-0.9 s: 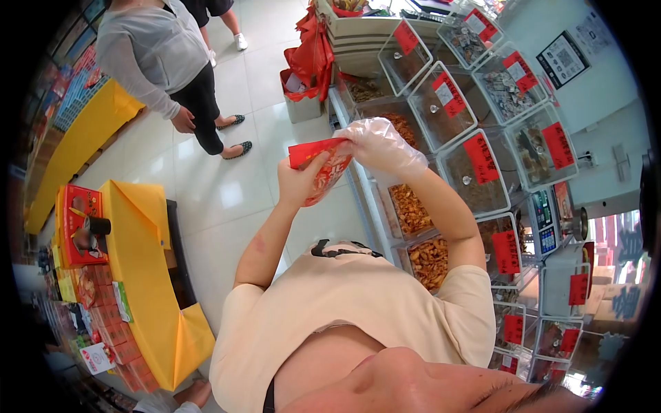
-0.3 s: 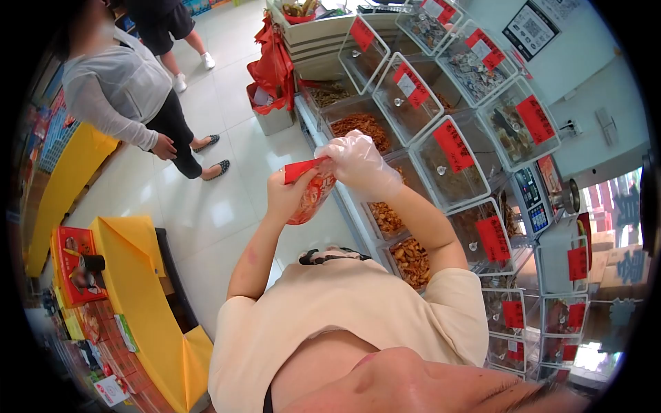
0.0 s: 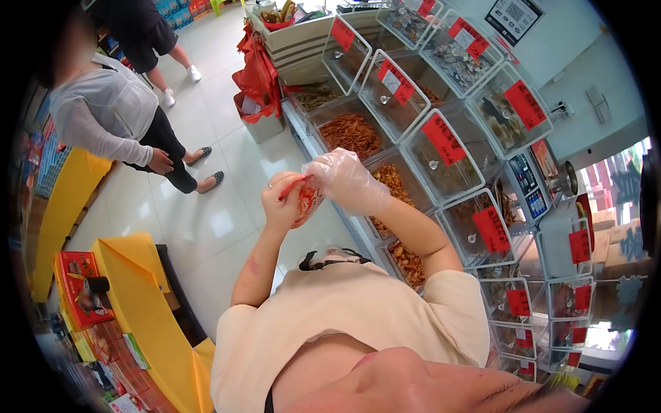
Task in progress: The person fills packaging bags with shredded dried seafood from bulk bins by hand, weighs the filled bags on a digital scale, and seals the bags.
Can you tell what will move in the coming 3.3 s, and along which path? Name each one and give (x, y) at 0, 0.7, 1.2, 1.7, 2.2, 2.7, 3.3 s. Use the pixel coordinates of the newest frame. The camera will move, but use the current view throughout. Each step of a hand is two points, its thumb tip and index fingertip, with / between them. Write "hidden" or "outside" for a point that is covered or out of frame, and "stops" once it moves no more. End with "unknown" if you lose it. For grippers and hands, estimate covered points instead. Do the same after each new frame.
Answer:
red printed packaging bag: (304, 198) (301, 208) (298, 204) (277, 214) (261, 228) (185, 307) (104, 341)
left hand: (301, 181)/(301, 175) (295, 188)/(296, 185) (286, 193)/(289, 187) (267, 204)/(266, 198) (251, 219)/(249, 215) (203, 302)/(182, 289) (120, 351)/(110, 346)
right hand: (319, 178)/(315, 173) (314, 187)/(312, 184) (320, 184)/(316, 183) (316, 179)/(309, 177) (278, 203)/(267, 197) (161, 295)/(152, 302) (84, 315)/(79, 316)

